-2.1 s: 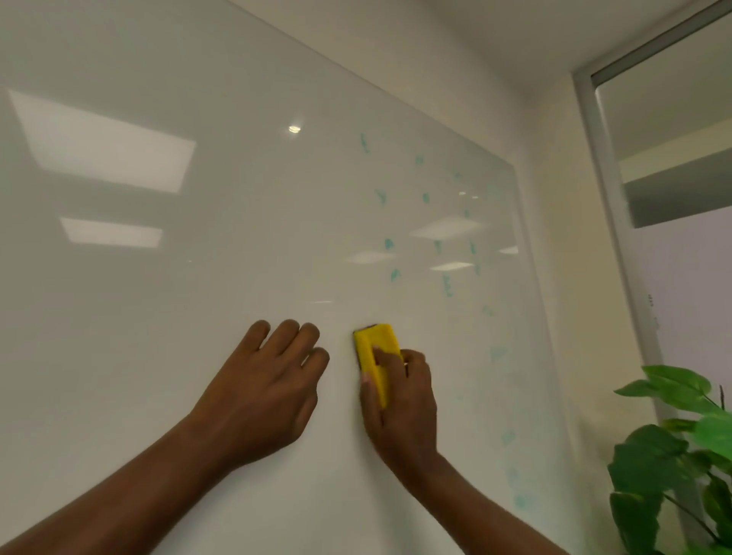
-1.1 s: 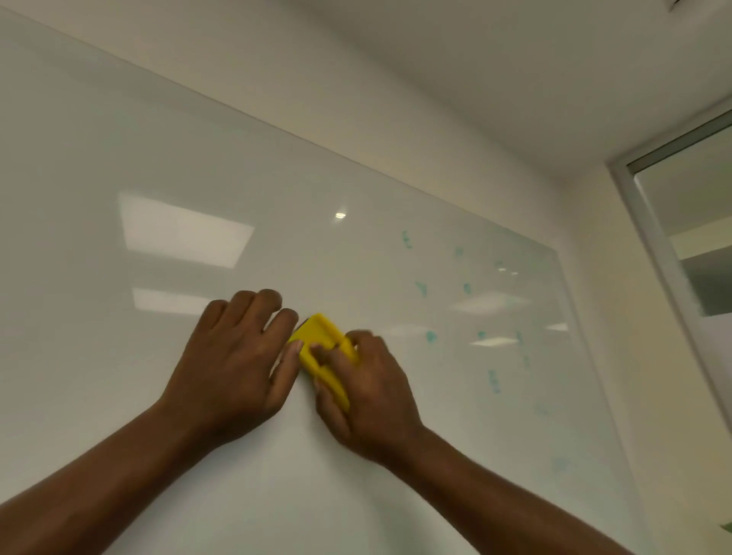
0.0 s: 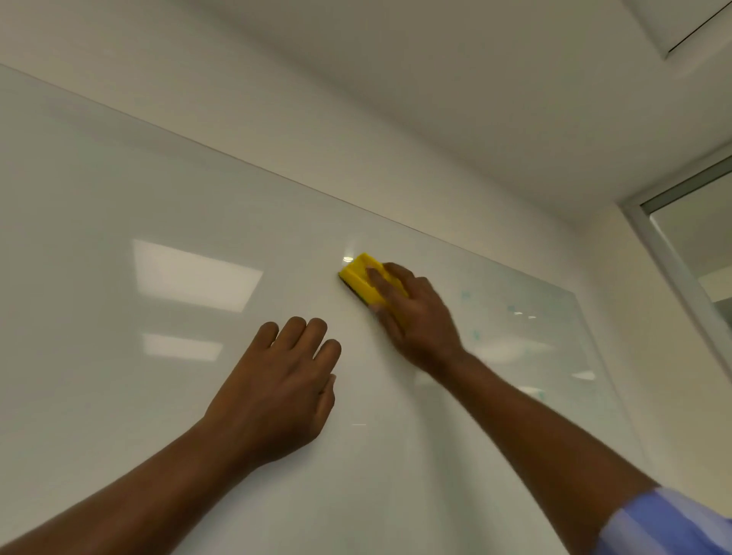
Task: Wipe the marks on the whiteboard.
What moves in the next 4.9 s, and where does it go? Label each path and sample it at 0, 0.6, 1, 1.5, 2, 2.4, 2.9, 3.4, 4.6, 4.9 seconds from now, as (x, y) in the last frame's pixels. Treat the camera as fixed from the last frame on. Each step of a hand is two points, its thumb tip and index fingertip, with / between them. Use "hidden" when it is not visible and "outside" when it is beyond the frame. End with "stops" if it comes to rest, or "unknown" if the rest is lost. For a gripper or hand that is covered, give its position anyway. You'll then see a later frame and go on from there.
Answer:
yellow whiteboard eraser: (374, 286) (404, 426) (431, 375) (480, 342) (499, 320) (504, 301) (514, 324) (516, 366) (571, 450) (578, 516)
left hand: (322, 376)/(311, 366) (318, 373)/(308, 359) (326, 374)/(313, 360) (329, 381)/(317, 365) (367, 390)/(354, 377) (417, 369)/(402, 355) (431, 364)/(411, 347) (432, 367)/(412, 348) (465, 444)/(456, 424) (483, 472)/(480, 455)
right hand: (378, 303)/(375, 268) (411, 447)/(405, 405) (427, 397)/(443, 367) (474, 340)/(491, 331) (494, 323)/(530, 313) (507, 315)/(522, 289) (517, 339)/(525, 309) (522, 387)/(531, 352) (559, 456)/(593, 441) (580, 540)/(589, 492)

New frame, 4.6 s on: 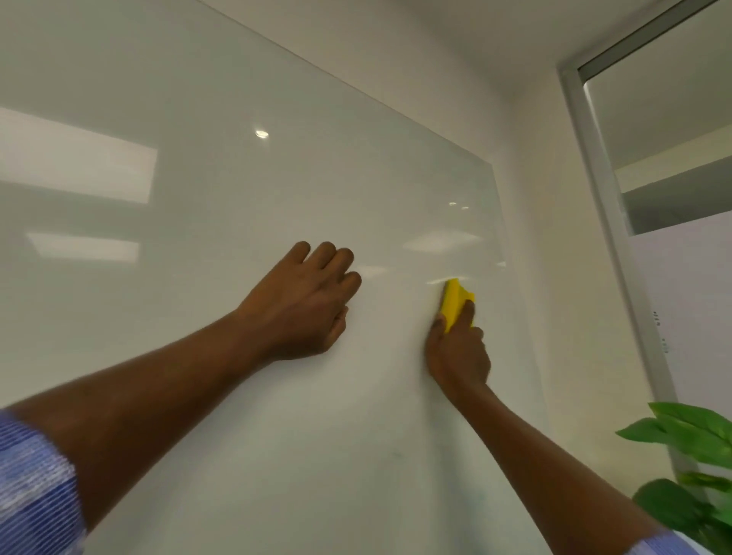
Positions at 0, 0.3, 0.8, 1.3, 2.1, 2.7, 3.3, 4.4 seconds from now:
yellow whiteboard eraser: (455, 310) (452, 364) (435, 401) (357, 528) (486, 480) (531, 531) (519, 535) outside
left hand: (335, 304)/(328, 286) (355, 331)/(355, 316) (362, 327)/(355, 314) (357, 333)/(350, 319) (364, 437)/(357, 427) (378, 449)/(371, 437) (403, 509)/(398, 491) (407, 516)/(400, 497)
right hand: (443, 316)/(477, 301) (449, 383)/(465, 344) (435, 425)/(445, 379) outside/(365, 497) (474, 499)/(502, 467) (517, 544)/(550, 528) (506, 546)/(538, 529) outside

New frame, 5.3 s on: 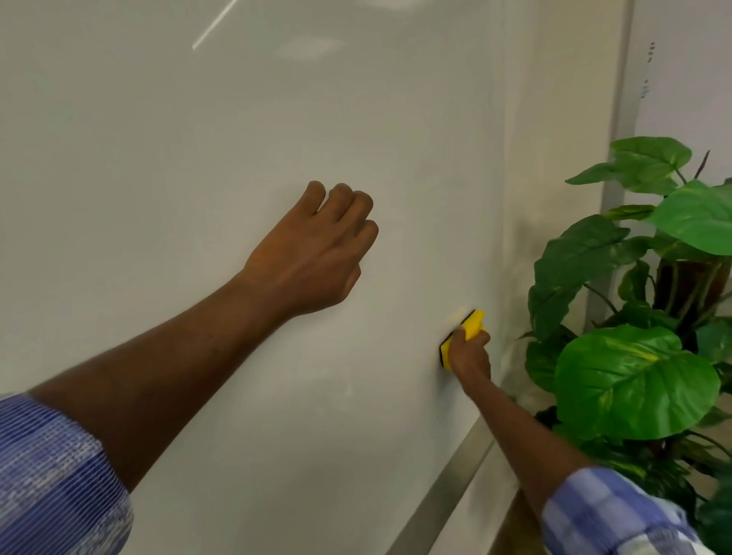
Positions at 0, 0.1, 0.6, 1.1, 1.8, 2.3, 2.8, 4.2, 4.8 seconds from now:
yellow whiteboard eraser: (461, 339) (455, 315) (460, 370) (432, 271) (427, 382) (423, 463) (394, 382) outside outside
left hand: (349, 243)/(340, 234) (348, 243)/(338, 233) (351, 247)/(338, 240) (351, 247)/(338, 240) (353, 326)/(342, 321) (333, 414)/(325, 409) (265, 477)/(255, 472) outside unknown
right hand: (461, 330)/(482, 335) (457, 305)/(480, 309) (464, 357)/(458, 372) (426, 267)/(456, 263) (429, 367)/(454, 379) (424, 450)/(440, 463) (390, 370)/(419, 376) outside outside

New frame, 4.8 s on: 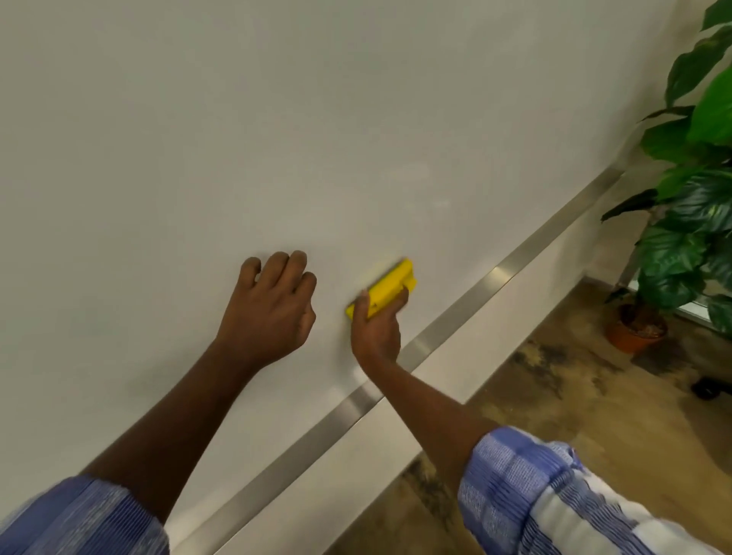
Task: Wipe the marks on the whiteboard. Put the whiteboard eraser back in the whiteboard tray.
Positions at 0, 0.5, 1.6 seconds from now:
yellow whiteboard eraser: (383, 291) (349, 342) (382, 376)
left hand: (299, 294)/(293, 285) (290, 341)/(284, 330) (356, 447)/(345, 428)
right hand: (366, 291)/(406, 288) (331, 342)/(368, 335) (360, 386)/(407, 352)

